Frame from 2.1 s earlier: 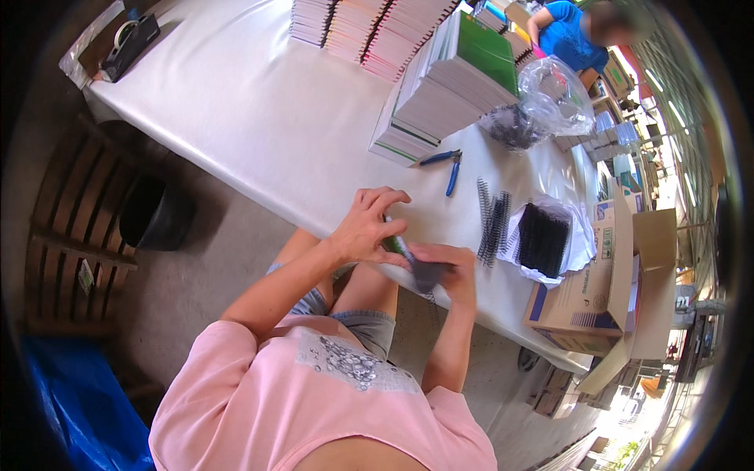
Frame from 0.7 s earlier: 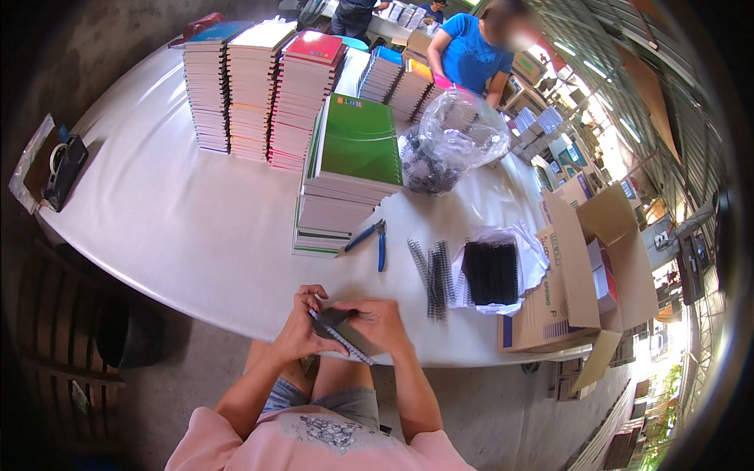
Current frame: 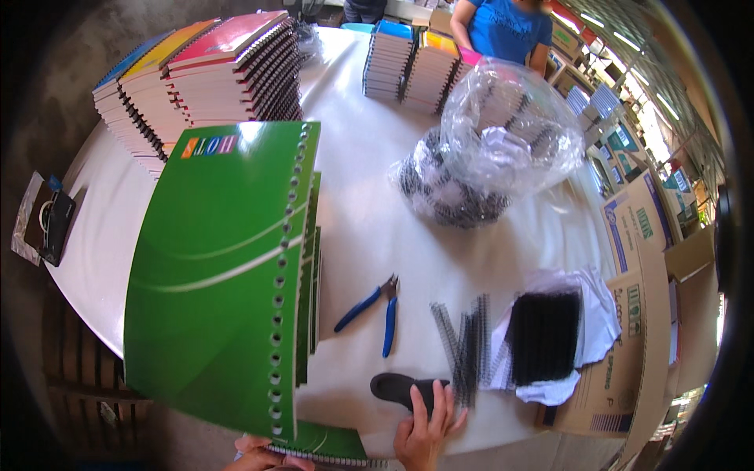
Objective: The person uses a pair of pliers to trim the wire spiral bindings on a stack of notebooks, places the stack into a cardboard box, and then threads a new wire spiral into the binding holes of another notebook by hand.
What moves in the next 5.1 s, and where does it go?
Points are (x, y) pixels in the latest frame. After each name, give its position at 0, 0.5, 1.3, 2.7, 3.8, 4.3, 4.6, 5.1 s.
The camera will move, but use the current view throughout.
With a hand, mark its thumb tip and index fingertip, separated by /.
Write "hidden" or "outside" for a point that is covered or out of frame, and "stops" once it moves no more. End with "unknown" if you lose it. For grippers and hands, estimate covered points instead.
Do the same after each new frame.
green notebook: (320, 443) (316, 425) (326, 402) (284, 423) (159, 303) (152, 318) (149, 327) (149, 327)
green notebook: (224, 271) (224, 271) (224, 271) (224, 271) (224, 271) (375, 100) (272, 359) (308, 355)
blue-handled pliers: (379, 307) (379, 307) (473, 298) outside (355, 396) stops
black wire spiral: (328, 458) (325, 434) (321, 404) (294, 439) (140, 301) (135, 310) (132, 320) (132, 320)
left hand: (301, 459)/(267, 438) (311, 437)/(263, 415) (325, 406)/(313, 390) (279, 437)/(269, 442) (180, 339)/(168, 320) (169, 348)/(150, 327) (243, 464)/(192, 462) (333, 417)/(285, 403)
right hand: (413, 420)/(416, 392) (424, 418)/(420, 402) (493, 288)/(493, 278) outside/(298, 470) (403, 212)/(423, 158) (278, 329)/(392, 171) (299, 447)/(260, 434) (457, 318)/(490, 293)

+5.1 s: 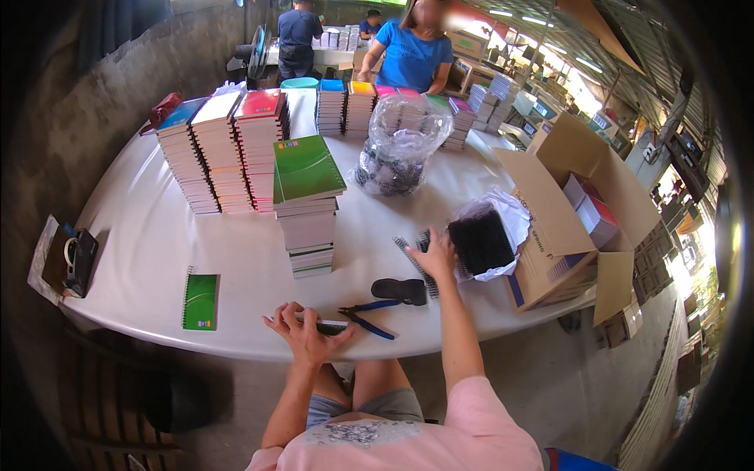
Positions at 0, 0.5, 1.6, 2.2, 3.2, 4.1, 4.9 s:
black rubber pad: (398, 291) (398, 291) (398, 291) (398, 291) (373, 322) (363, 324) (324, 300)
black wire spiral: hidden hidden (377, 319) (372, 327) (380, 342) (354, 334) (334, 325)
left hand: (353, 326)/(317, 320) (348, 323)/(321, 318) (351, 328)/(324, 312) (357, 335)/(321, 309) (347, 340)/(322, 323) (339, 334)/(299, 305) (342, 336)/(293, 301)
right hand: (415, 248)/(431, 227) (422, 239)/(428, 207) (366, 325)/(359, 314) (364, 327)/(357, 316) (374, 328)/(358, 320) (360, 313)/(342, 304) (340, 300)/(327, 291)

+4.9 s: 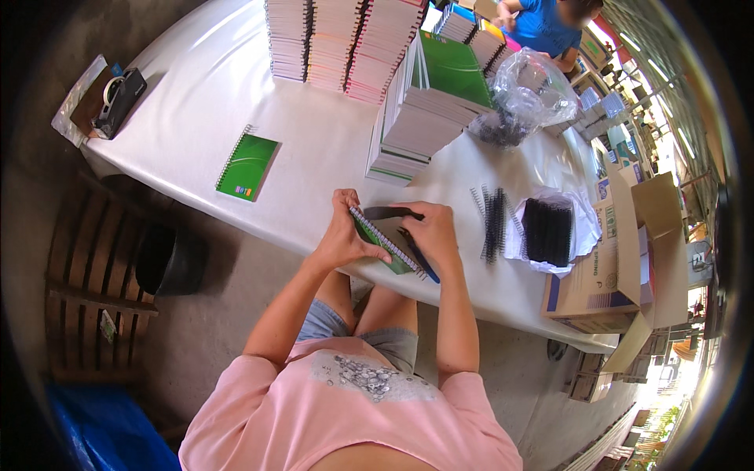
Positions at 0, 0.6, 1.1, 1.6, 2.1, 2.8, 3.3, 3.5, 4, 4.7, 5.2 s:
green notebook: (381, 243) (374, 220) (375, 202) (377, 202) (351, 219) (257, 169) (252, 187) stops
green notebook: (454, 68) (454, 68) (454, 68) (454, 68) (454, 68) (454, 68) (454, 68) (454, 68) (458, 74) (367, 228) (374, 229)
black rubber pad: (391, 213) (452, 198) stops
blue-handled pliers: (421, 257) (452, 249) (394, 260) (391, 273) (432, 262) (437, 270) stops
black wire spiral: (388, 243) (384, 215) (387, 199) (386, 203) (364, 202) (278, 182) (270, 205) (270, 201) (268, 193) stops
left hand: (392, 259)/(357, 201) (362, 225)/(331, 186) (361, 228)/(336, 201) (356, 228)/(338, 208) (318, 203)/(291, 176) (228, 196)/(231, 170) (238, 221)/(227, 185) (239, 218)/(234, 186) (239, 219)/(225, 184) (394, 248)/(372, 226) (396, 239)/(378, 223)
right hand: (409, 221)/(399, 206) (436, 263)/(455, 239) (385, 277)/(394, 242) (385, 283)/(385, 253) (421, 272)/(438, 245) (268, 167)/(298, 131) (259, 191)/(280, 163) (262, 188)/(285, 155) (476, 93)/(491, 93) (416, 243)/(419, 213) (495, 201)/(500, 196)

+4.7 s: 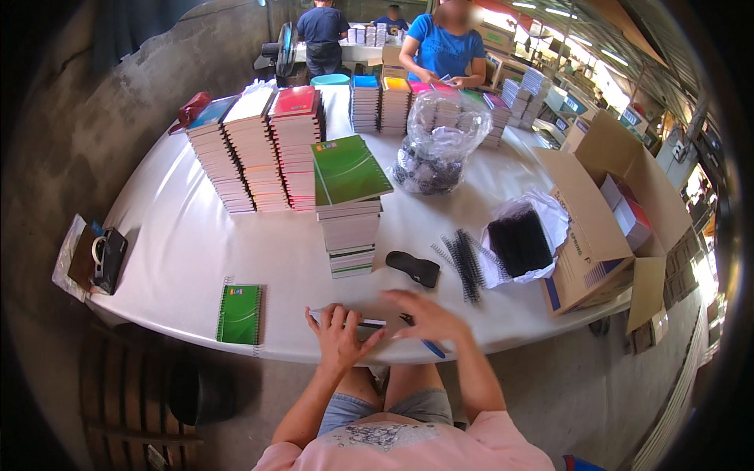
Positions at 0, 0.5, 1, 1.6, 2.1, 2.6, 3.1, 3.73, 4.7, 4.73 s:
green notebook: (353, 320) (360, 319) (362, 322) (366, 316) (367, 317) (367, 317) (372, 322) (372, 321) (381, 318) (381, 319)
black rubber pad: (412, 268) (412, 268) (412, 268) (412, 268) (412, 268) (425, 255) (420, 264) (423, 323) (395, 298) (398, 293)
black wire spiral: hidden hidden hidden (417, 311) (414, 316) (424, 329) (423, 336) (414, 332) (407, 322) (407, 321)
left hand: (383, 328)/(356, 318) (383, 320)/(359, 313) (382, 321)/(361, 315) (393, 321)/(368, 312) (396, 322)/(368, 312) (399, 326)/(370, 313) (399, 330)/(367, 316) (397, 329)/(364, 318) (386, 323)/(356, 300) (386, 323)/(356, 300)
right hand: (400, 317)/(392, 290) (463, 243)/(467, 236) (481, 246)/(475, 230) (407, 310)/(403, 303) (410, 311)/(403, 300) (439, 261)/(425, 243) (425, 282)/(424, 260) (416, 314)/(403, 307) (408, 305)/(395, 294) (408, 302)/(395, 291)

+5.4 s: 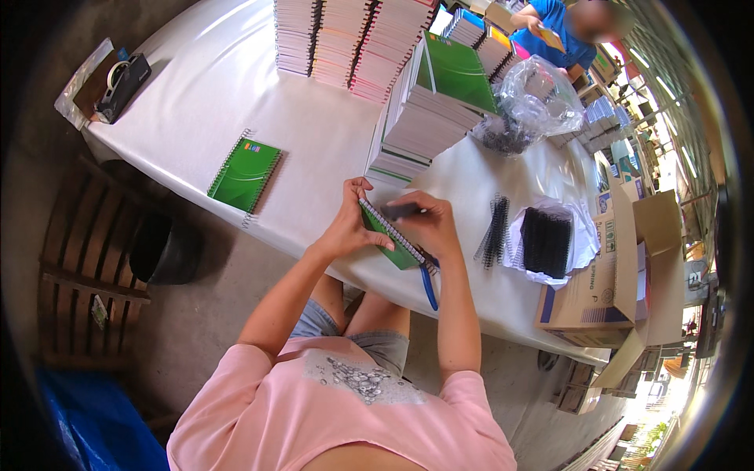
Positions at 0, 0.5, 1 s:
green notebook: (390, 237) (384, 229) (362, 213)
black rubber pad: (402, 211) (429, 204) (429, 204)
blue-handled pliers: (429, 283) (429, 283) (398, 259)
black wire spiral: (398, 237) (395, 218) (376, 209)
left hand: (393, 251)/(365, 186) (371, 214)/(355, 188) (364, 220)/(350, 194)
right hand: (399, 220)/(391, 204) (439, 260)/(463, 233) (394, 278)/(407, 246)

